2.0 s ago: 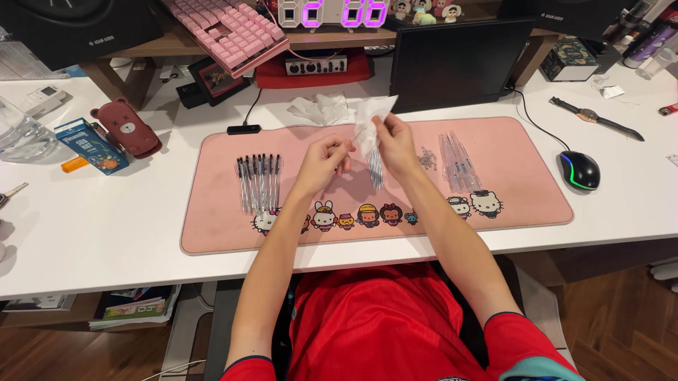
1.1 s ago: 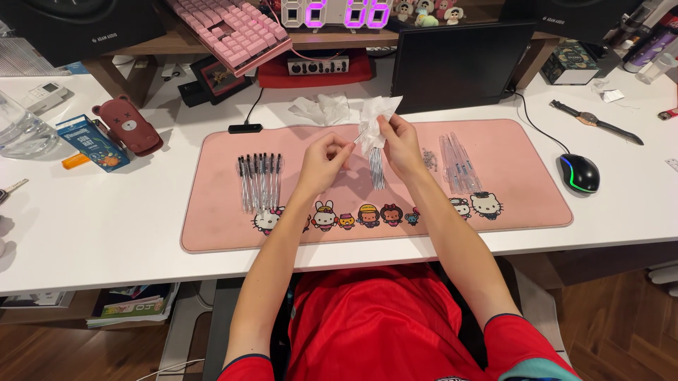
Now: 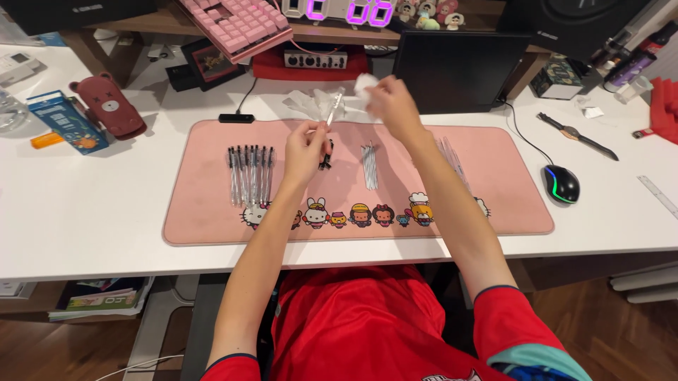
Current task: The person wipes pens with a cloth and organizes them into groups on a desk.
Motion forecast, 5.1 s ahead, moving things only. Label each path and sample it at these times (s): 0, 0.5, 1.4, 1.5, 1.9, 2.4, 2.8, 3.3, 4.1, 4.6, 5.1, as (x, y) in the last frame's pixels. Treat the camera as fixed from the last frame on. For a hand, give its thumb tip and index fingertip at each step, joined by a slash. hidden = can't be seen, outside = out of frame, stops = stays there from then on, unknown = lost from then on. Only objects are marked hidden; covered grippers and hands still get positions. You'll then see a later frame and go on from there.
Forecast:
white wiping cloth: (366, 89) (367, 112) stops
clear pen barrel: (333, 111) (329, 110) (335, 111) (337, 111) (344, 126) (369, 141) (375, 143) (375, 144) (371, 143) (370, 144) (377, 140)
tiny metal pen spring: hidden hidden hidden hidden (374, 127) (387, 121) (389, 122) (385, 123) hidden hidden hidden
left hand: (323, 125)/(331, 131) (322, 122)/(328, 129) (327, 123)/(332, 129) (328, 123)/(333, 129) (347, 134)/(349, 134) (356, 153)/(362, 156) (359, 155)/(365, 158) (360, 154)/(366, 158) (362, 154)/(368, 155) (360, 153)/(367, 154) (353, 137)/(370, 153)
right hand: (366, 107)/(371, 92) (414, 136)/(419, 137) (419, 135)/(421, 137) (418, 127)/(421, 127) (384, 117)/(380, 113) (396, 116)/(396, 113) (396, 117)/(396, 115) (390, 122)/(388, 119) (388, 122)/(382, 116) (381, 127)/(380, 117) (388, 121)/(389, 113)

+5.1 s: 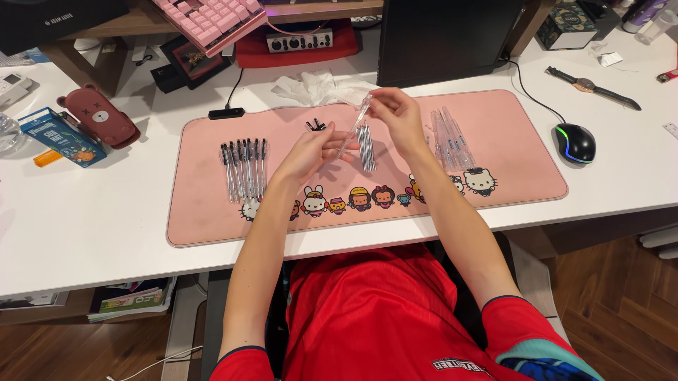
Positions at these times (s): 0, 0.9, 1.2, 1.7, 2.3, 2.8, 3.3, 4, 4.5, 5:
white wiping cloth: (357, 90) (357, 90) (357, 90) (357, 90) (357, 90) (357, 90) (357, 90) (351, 77) (343, 100) (347, 98)
clear pen barrel: (356, 123) (349, 126) (342, 140) (317, 145) (338, 176) stops
thin pen ink refill: hidden hidden hidden hidden hidden (361, 136) (323, 117) (316, 94) (337, 125) (340, 131)
left hand: (334, 122)/(355, 136) (339, 129)/(347, 134) (350, 141)/(351, 142) (320, 135)/(313, 141) (347, 159)/(332, 168) (347, 135)/(338, 149) (330, 125)/(338, 128) (319, 118)/(326, 124) (345, 134)/(345, 135) (343, 136)/(346, 138)
right hand: (370, 100)/(370, 91) (355, 115)/(355, 104) (349, 123)/(346, 113) (372, 135)/(380, 141) (382, 142)/(387, 146) (372, 126)/(379, 129) (330, 84)/(336, 84) (353, 87)/(353, 82) (340, 117)/(339, 114) (345, 111)/(347, 115)

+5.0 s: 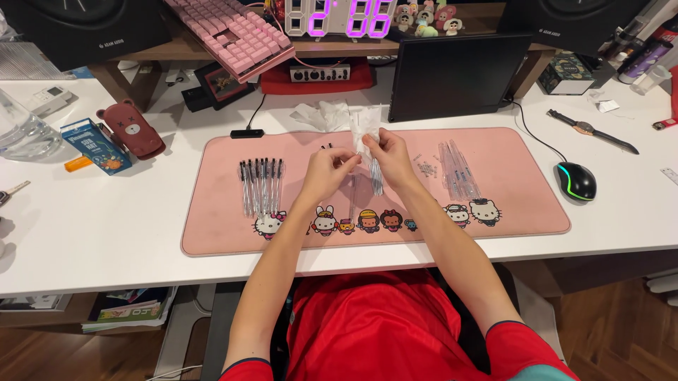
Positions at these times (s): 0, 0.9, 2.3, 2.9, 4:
white wiping cloth: (366, 125) (379, 122) (365, 129) (365, 126) (373, 122)
thin pen ink refill: (357, 155) (362, 151) (335, 139) (354, 147) (362, 150)
left hand: (360, 160)/(362, 162) (358, 158)/(358, 161) (348, 140)/(350, 135) (358, 150)/(358, 147) (360, 156)/(363, 155)
right hand: (363, 137)/(364, 140) (373, 126)/(372, 125) (364, 135)/(360, 132) (361, 137)/(360, 136) (368, 132)/(366, 132)

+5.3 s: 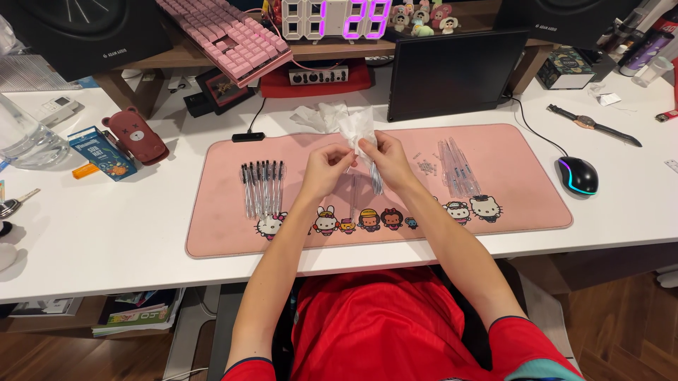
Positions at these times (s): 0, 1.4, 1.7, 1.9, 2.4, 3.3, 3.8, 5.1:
white wiping cloth: (358, 128) (372, 121) (378, 118) (361, 130) (376, 119) (358, 107) (354, 123) (354, 123)
thin pen ink refill: (355, 155) (362, 151) (364, 149) (356, 155) (363, 150) (344, 127) (361, 139) (391, 136)
left hand: (359, 153)/(359, 153) (361, 159)/(362, 159) (360, 159)/(361, 159) (356, 158)/(358, 158) (360, 159)/(361, 159) (343, 143)/(343, 142) (357, 155)/(358, 153) (356, 185)/(344, 185)
right hand: (358, 141)/(358, 141) (373, 131)/(371, 129) (374, 126)/(372, 122) (359, 139)/(358, 139) (371, 129)/(370, 125) (368, 120)/(367, 105) (369, 128)/(362, 132) (409, 111)/(400, 111)

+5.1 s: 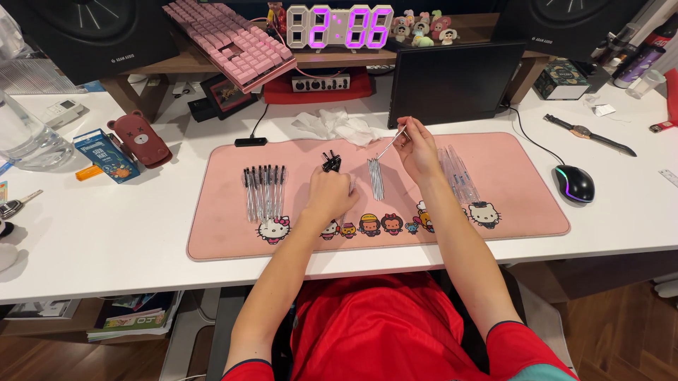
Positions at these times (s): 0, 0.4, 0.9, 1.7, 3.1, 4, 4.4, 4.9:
clear pen barrel: (352, 193) (347, 194) (347, 179) (345, 182) (347, 175) (345, 160) (330, 154) (332, 155)
thin pen ink refill: (391, 143) (390, 142) (394, 139) (385, 140) (361, 154) (345, 160) (330, 158) (332, 159)
left hand: (356, 191)/(344, 191) (356, 184)/(344, 185) (357, 163)/(362, 164) (359, 162)/(363, 168) (357, 161)/(362, 164) (351, 151)/(355, 152) (327, 137)/(331, 137) (330, 138)/(333, 139)
right hand: (409, 119)/(400, 119) (410, 118)/(402, 117) (413, 117)/(414, 113) (410, 117)/(414, 114) (370, 137)/(371, 136) (362, 146)/(353, 134) (339, 181)/(343, 174) (339, 180)/(341, 175)

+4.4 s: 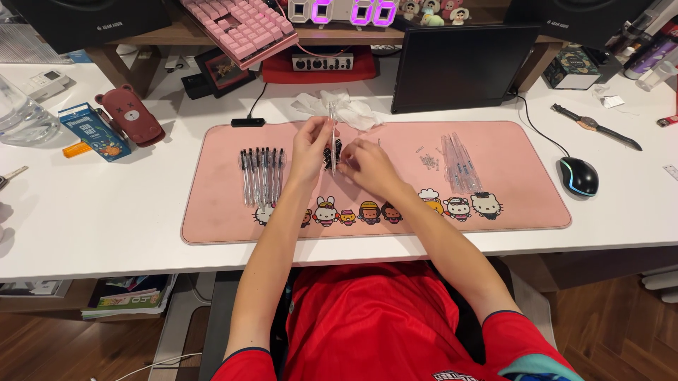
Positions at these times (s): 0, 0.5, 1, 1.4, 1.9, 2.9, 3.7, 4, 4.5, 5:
white wiping cloth: (360, 114) (360, 114) (360, 114) (360, 114) (360, 114) (360, 114) (373, 103) (350, 113) (355, 125) (361, 124)
clear pen barrel: (333, 138) (335, 139) (336, 137) (350, 153) (345, 168) (342, 180) stops
thin pen ink refill: (333, 142) (334, 143) (336, 142) (349, 157) (346, 165) (342, 181) stops
black pen clicker piece: hidden (339, 157) (359, 122) (370, 119) (376, 117) (358, 133) (345, 123) (347, 128) (350, 137) (352, 135)
left hand: (331, 120)/(334, 120) (333, 121)/(336, 122) (334, 122)/(338, 124) (354, 140)/(357, 139) (353, 163)/(348, 163) (352, 144)/(353, 149) (337, 132)/(342, 141) (346, 137)/(348, 141) (346, 132)/(350, 147) (352, 138)/(350, 135)
right hand: (341, 167)/(345, 160) (340, 166)/(343, 160) (371, 131)/(371, 123) (384, 118)/(385, 106) (390, 116)/(391, 109) (365, 128)/(363, 116) (376, 113)/(376, 105) (356, 125)/(352, 117) (359, 131)/(360, 132) (364, 128)/(364, 133)

